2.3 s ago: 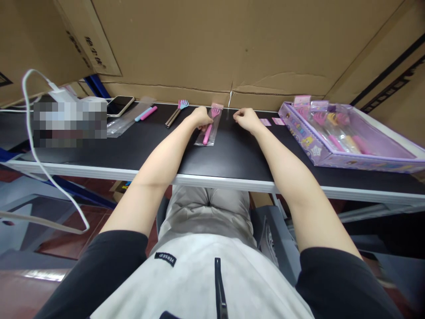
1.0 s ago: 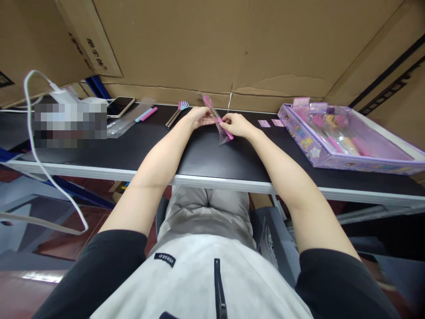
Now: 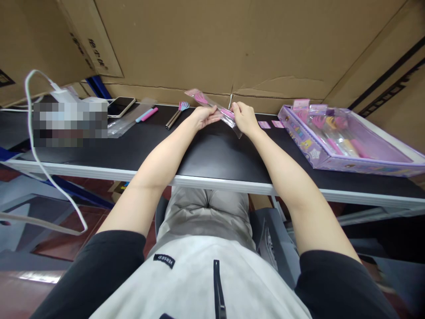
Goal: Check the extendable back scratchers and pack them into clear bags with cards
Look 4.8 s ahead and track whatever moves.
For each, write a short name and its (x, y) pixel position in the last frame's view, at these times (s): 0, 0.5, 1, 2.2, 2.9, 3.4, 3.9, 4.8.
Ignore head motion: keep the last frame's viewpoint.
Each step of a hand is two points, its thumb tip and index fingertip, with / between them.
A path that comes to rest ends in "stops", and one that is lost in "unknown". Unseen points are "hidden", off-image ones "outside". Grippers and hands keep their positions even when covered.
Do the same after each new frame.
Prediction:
pink back scratcher in clear bag: (216, 109) (214, 107) (209, 105) hidden hidden (332, 133) stops
pink-claw metal back scratcher: (173, 115) (173, 115) (173, 115) (173, 115) (173, 115) (173, 115) (184, 105) (185, 112)
blue-claw metal back scratcher: (178, 115) (178, 115) (178, 115) (178, 115) (178, 115) (178, 115) (186, 106) (195, 118)
left hand: (218, 106)/(220, 107) (222, 105)/(220, 105) (221, 105)/(219, 105) (221, 118)/(221, 122) (221, 125)/(222, 127) (219, 130)/(221, 129) (184, 111)/(183, 110) (195, 125)/(195, 120)
right hand: (226, 100)/(226, 109) (226, 106)/(226, 111) (217, 119)/(220, 112) unknown

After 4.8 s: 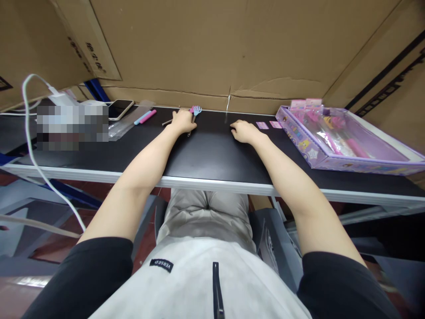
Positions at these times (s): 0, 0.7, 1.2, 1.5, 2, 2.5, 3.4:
pink-claw metal back scratcher: (183, 114) (197, 115) (197, 113) (190, 114) (187, 114) stops
blue-claw metal back scratcher: (193, 120) (215, 129) stops
left hand: (193, 127)/(193, 121) (210, 131)/(207, 132) (186, 122)/(189, 121) (186, 125)/(191, 123) (188, 121)/(188, 118) (165, 120)/(154, 111) unknown
right hand: (233, 130)/(230, 128) (222, 131)/(213, 126) (224, 131)/(216, 127) stops

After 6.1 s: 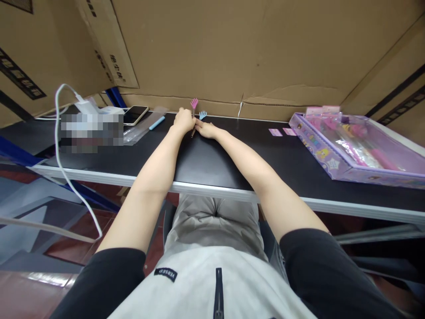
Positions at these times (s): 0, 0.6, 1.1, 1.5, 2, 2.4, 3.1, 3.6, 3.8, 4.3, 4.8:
pink-claw metal back scratcher: (193, 114) (213, 121) (206, 119) (204, 120) (208, 118) (244, 121) (250, 128) stops
pink handle grip: hidden hidden hidden hidden (200, 117) (227, 122) (215, 125) (215, 128) (215, 125) (217, 121) (218, 119)
left hand: (192, 119)/(190, 118) (207, 130)/(207, 130) (201, 128)/(201, 130) (199, 128)/(198, 131) (201, 127)/(199, 129) (225, 134)/(227, 131) (213, 130)/(220, 124) (213, 131)/(219, 128) (213, 128)/(219, 126) (213, 124)/(220, 123) (211, 121)/(220, 123)
right hand: (195, 126)/(191, 121) (234, 135)/(228, 130) (237, 135)/(231, 131) (237, 135)/(231, 130) (237, 135)/(230, 127) (229, 133)/(223, 128) (242, 129)/(237, 128) (239, 129)/(236, 129) stops

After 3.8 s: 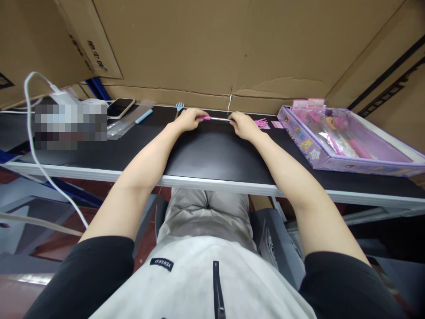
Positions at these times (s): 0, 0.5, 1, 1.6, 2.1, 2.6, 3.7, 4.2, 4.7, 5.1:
pink-claw metal back scratcher: (239, 121) (239, 119) (237, 120) (239, 121) (237, 118) (237, 118) (235, 119) (236, 119) (233, 120) (227, 116)
pink handle grip: (205, 118) (206, 114) (207, 112) (211, 116) (205, 113) (202, 112) (208, 115) (211, 116) (217, 125) (213, 129)
left hand: (203, 121)/(209, 119) (203, 117)/(210, 116) (200, 113)/(209, 116) (210, 116)/(214, 118) (195, 102)/(192, 114) (194, 99)/(194, 111) (202, 99)/(202, 110) (205, 102)/(205, 112) (223, 126)/(217, 128) (216, 127)/(217, 129)

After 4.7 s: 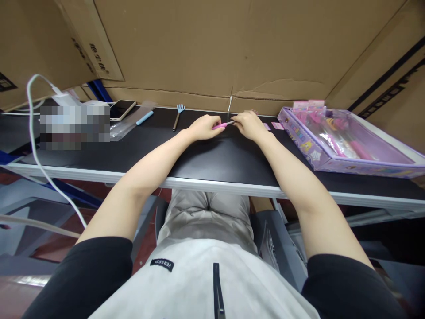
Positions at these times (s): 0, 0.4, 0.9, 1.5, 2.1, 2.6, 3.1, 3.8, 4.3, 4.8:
pink-claw metal back scratcher: (234, 121) (227, 117) (210, 117) stops
pink handle grip: (218, 127) (213, 130) (205, 133) (206, 131) (206, 130) (207, 130) (204, 128) stops
left hand: (223, 127)/(218, 129) (216, 128)/(217, 131) (207, 128)/(207, 128) (206, 124)/(207, 123) (206, 127)/(209, 125) (207, 123)/(208, 122) (197, 127)/(201, 123) (197, 125)/(200, 123) (197, 127)/(202, 123) (210, 124)/(207, 125)

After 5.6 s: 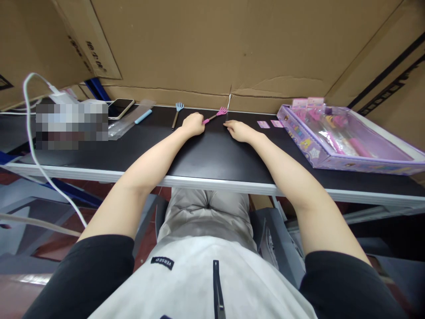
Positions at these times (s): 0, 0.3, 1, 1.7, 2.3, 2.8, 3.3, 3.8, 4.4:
pink-claw metal back scratcher: (216, 115) (217, 115) (223, 110) (239, 106) (238, 106) (238, 107) (238, 104) (238, 103) (240, 98)
pink handle grip: (205, 122) (205, 122) (205, 116) (214, 114) (214, 115) (214, 115) (213, 113) (213, 111) (204, 105)
left hand: (203, 123)/(202, 124) (203, 123)/(202, 124) (197, 122)/(201, 115) (216, 115)/(217, 116) (217, 116)/(217, 118) (217, 116)/(216, 118) (216, 114)/(215, 116) (215, 112)/(214, 115) (204, 108)/(205, 110)
right hand: (228, 128)/(221, 125) (228, 128)/(221, 125) (227, 124)/(223, 121) (239, 93)/(241, 105) (231, 95)/(238, 107) (231, 95)/(238, 107) (231, 93)/(239, 105) (233, 93)/(239, 104) (246, 86)/(250, 97)

